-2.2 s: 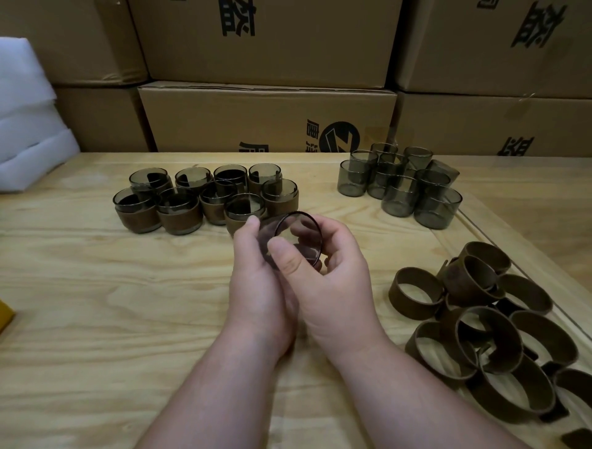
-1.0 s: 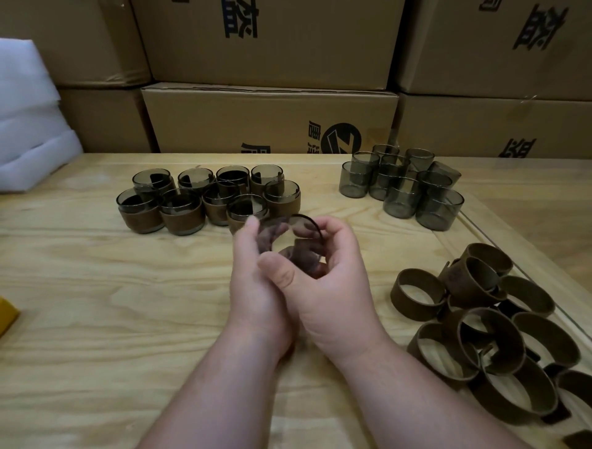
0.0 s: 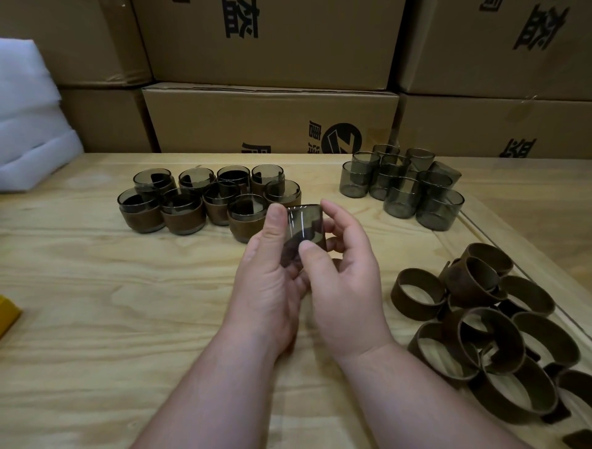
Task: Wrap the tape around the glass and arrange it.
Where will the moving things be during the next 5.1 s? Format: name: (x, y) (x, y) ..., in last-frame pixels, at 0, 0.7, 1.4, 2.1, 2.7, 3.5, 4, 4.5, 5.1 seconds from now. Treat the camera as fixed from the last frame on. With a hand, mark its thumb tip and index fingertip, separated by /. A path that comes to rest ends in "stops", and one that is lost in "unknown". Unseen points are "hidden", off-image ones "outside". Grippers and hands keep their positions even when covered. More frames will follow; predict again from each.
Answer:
smoky glass cup: (302, 231) (310, 260) (301, 257) (315, 236) (309, 250) (323, 235) (313, 247) (321, 261) (331, 263)
brown band: (419, 293) (419, 293) (419, 293) (419, 293) (419, 293) (419, 293) (419, 293) (397, 278) (372, 260)
left hand: (279, 203)/(303, 220) (298, 222)/(317, 228) (300, 232)/(314, 216) (285, 222)/(313, 234) (276, 218)/(314, 235) (332, 261)/(318, 211) (324, 267)/(325, 247) (336, 275)/(353, 251) (354, 278)/(337, 223)
right hand: (304, 248)/(317, 201) (299, 238)/(307, 215) (331, 222)/(293, 238) (303, 252)/(325, 199) (308, 234)/(315, 217) (333, 225)/(338, 198) (291, 233)/(295, 198) (310, 228)/(331, 218) (354, 263)/(341, 228)

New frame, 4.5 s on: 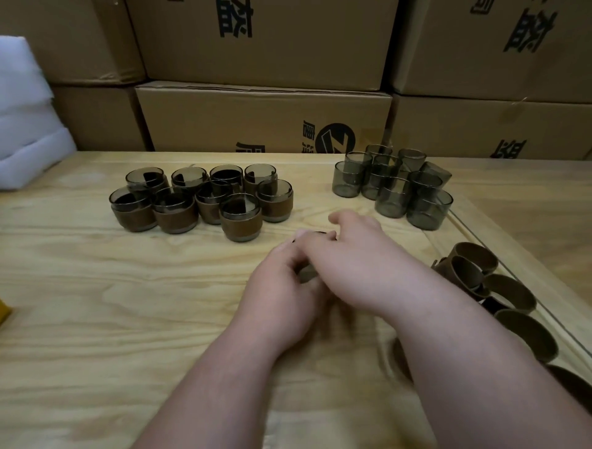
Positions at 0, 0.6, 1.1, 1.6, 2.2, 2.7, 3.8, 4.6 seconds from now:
brown band: (384, 276) (361, 259) (322, 229) (294, 216) (305, 214) (308, 206) (308, 231) (314, 245)
left hand: (326, 274)/(342, 250) (343, 277)/(327, 222) (342, 265)/(320, 214) (285, 223)/(290, 212) (277, 215)/(281, 207) (281, 220)/(282, 202) (304, 240)/(301, 216) (306, 255)/(325, 231)
right hand: (300, 227)/(322, 217) (343, 261)/(331, 227) (294, 215)/(328, 207) (294, 227)/(301, 186) (314, 203)/(302, 191) (293, 227)/(293, 194) (305, 246)/(308, 210) (331, 254)/(322, 224)

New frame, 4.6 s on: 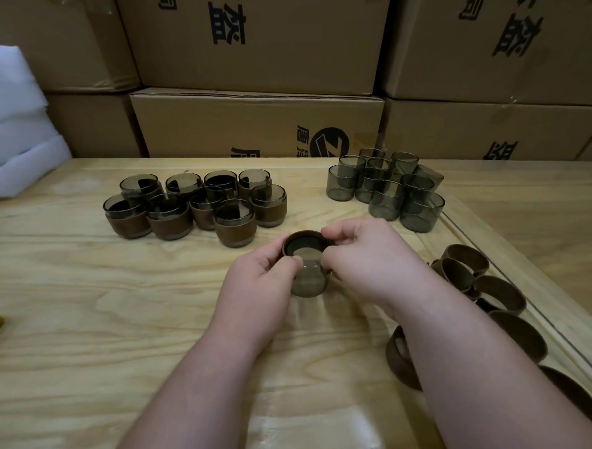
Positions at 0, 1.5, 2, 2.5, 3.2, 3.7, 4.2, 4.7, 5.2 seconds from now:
smoky glass cup: (308, 272) (285, 218) (281, 216) (288, 282) (259, 259) (277, 247) (287, 251) (291, 250) (263, 244)
brown band: (306, 250) (286, 206) (283, 202) (284, 283) (262, 271) (278, 245) (290, 250) (294, 249) (269, 253)
left hand: (298, 260)/(317, 236) (251, 223)/(282, 241) (249, 217)/(279, 244) (264, 229)/(286, 227) (227, 229)/(270, 226) (251, 214)/(275, 219) (292, 232)/(292, 250) (287, 226)/(296, 246) (288, 250)/(270, 243)
right hand: (324, 258)/(315, 228) (290, 217)/(306, 212) (290, 210)/(299, 197) (287, 226)/(274, 237) (270, 248)/(270, 210) (289, 230)/(273, 223) (301, 234)/(271, 238) (306, 224)/(278, 231) (315, 237)/(289, 226)

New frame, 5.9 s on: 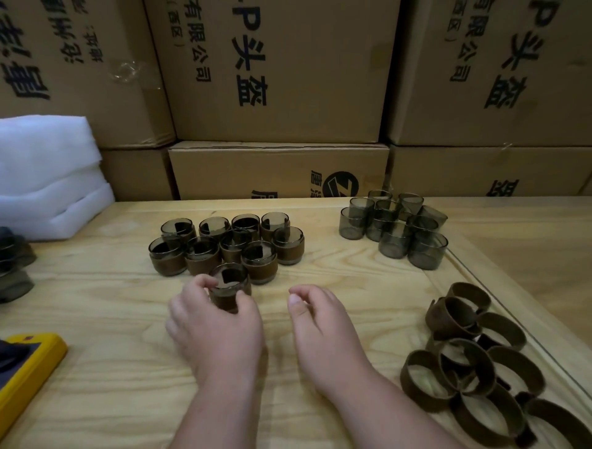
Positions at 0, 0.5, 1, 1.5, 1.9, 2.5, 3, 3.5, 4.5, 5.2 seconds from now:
smoky glass cup: hidden hidden hidden hidden hidden hidden hidden hidden (362, 236) (292, 316)
smoky glass cup: (395, 240) (395, 240) (395, 240) (395, 240) (395, 240) (362, 262) (352, 268) stops
smoky glass cup: (427, 250) (427, 250) (427, 250) (427, 250) (427, 250) (407, 274) (420, 287) stops
smoky glass cup: (422, 230) (422, 230) (422, 230) (410, 239) (401, 247) (386, 258) (391, 264) stops
smoky glass cup: (379, 225) (379, 225) (379, 225) (379, 225) (379, 225) (348, 236) (343, 236) (341, 229) (346, 216) (350, 215)
left hand: (241, 296)/(219, 283) (272, 329)/(251, 294) (283, 341)/(258, 306) (289, 308)/(261, 281) (291, 297)/(262, 275) (289, 316)/(264, 287) (292, 325)/(266, 292) (295, 335)/(264, 294) (295, 322)/(266, 288) (321, 349)/(269, 287)
right hand: (291, 294)/(285, 289) (290, 344)/(285, 328) (293, 376)/(291, 361) (395, 216)/(414, 196) (382, 230)/(388, 208) (358, 249)/(363, 242) (352, 230)/(349, 227) (336, 234)/(343, 221) (339, 231)/(359, 231) (265, 324)/(293, 328)

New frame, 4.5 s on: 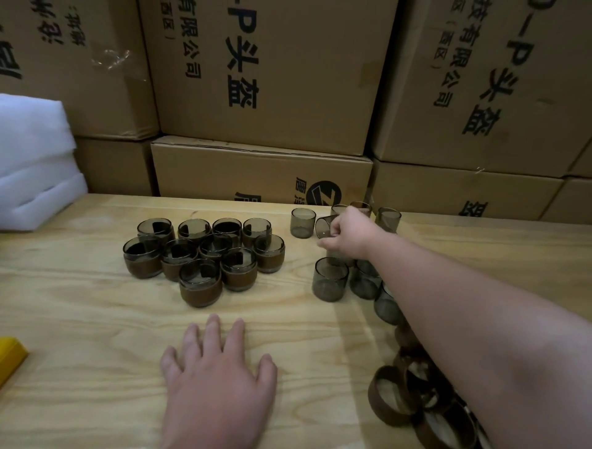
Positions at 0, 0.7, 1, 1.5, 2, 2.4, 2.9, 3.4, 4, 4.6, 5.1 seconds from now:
smoky glass cup: (340, 248) (267, 328) (274, 331) (274, 331) (274, 331) (278, 331) (268, 346) (276, 362) (266, 352) (282, 367) (257, 364)
smoky glass cup: (327, 229) (331, 232) (335, 235) (340, 238) (340, 263) (346, 266) stops
left hand: (270, 333)/(243, 297) (293, 363)/(246, 297) (282, 344)/(250, 299) (286, 349)/(247, 295) (289, 355)/(249, 304) (266, 356)/(251, 306) (276, 375)/(263, 318) (285, 387)/(280, 329) (285, 373)/(275, 331) (305, 415)/(275, 340) (286, 398)/(235, 318)
right hand: (319, 242)/(338, 244) (240, 335)/(267, 340) (302, 208)/(309, 209) (334, 227)/(351, 243) (336, 216)/(331, 236) (270, 340)/(292, 301) (256, 355)/(267, 323) (273, 328)/(284, 344) (256, 361)/(263, 328) (299, 324)/(293, 344) (297, 342)/(283, 332)

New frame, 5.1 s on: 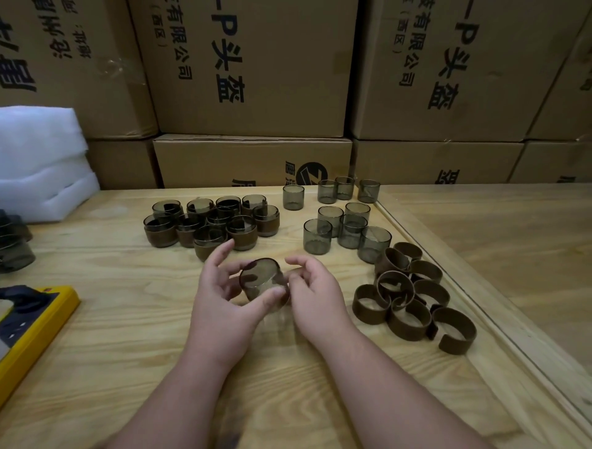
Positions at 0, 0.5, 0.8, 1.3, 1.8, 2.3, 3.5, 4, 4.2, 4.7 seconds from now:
smoky glass cup: (263, 282) (279, 282) (283, 287) (262, 270) (269, 271) (264, 281) (289, 295) (300, 293) stops
brown band: (394, 289) (394, 289) (394, 289) (394, 289) (394, 289) (394, 289) (391, 279) (309, 273) (296, 271) (288, 268)
left hand: (286, 300)/(243, 243) (285, 306)/(276, 260) (289, 308)/(282, 263) (277, 277)/(263, 263) (282, 258)/(290, 257) (230, 258)/(252, 248) (299, 312)/(289, 256) (320, 308)/(301, 250) (316, 293)/(289, 254) (286, 285)/(279, 256)
right hand: (292, 269)/(280, 262) (264, 285)/(277, 262) (266, 274)/(282, 270) (286, 266)/(278, 262) (288, 258)/(269, 278) (259, 303)/(258, 259) (398, 280)/(383, 266) (320, 261)/(306, 248) (308, 265)/(309, 243) (289, 290)/(296, 245)

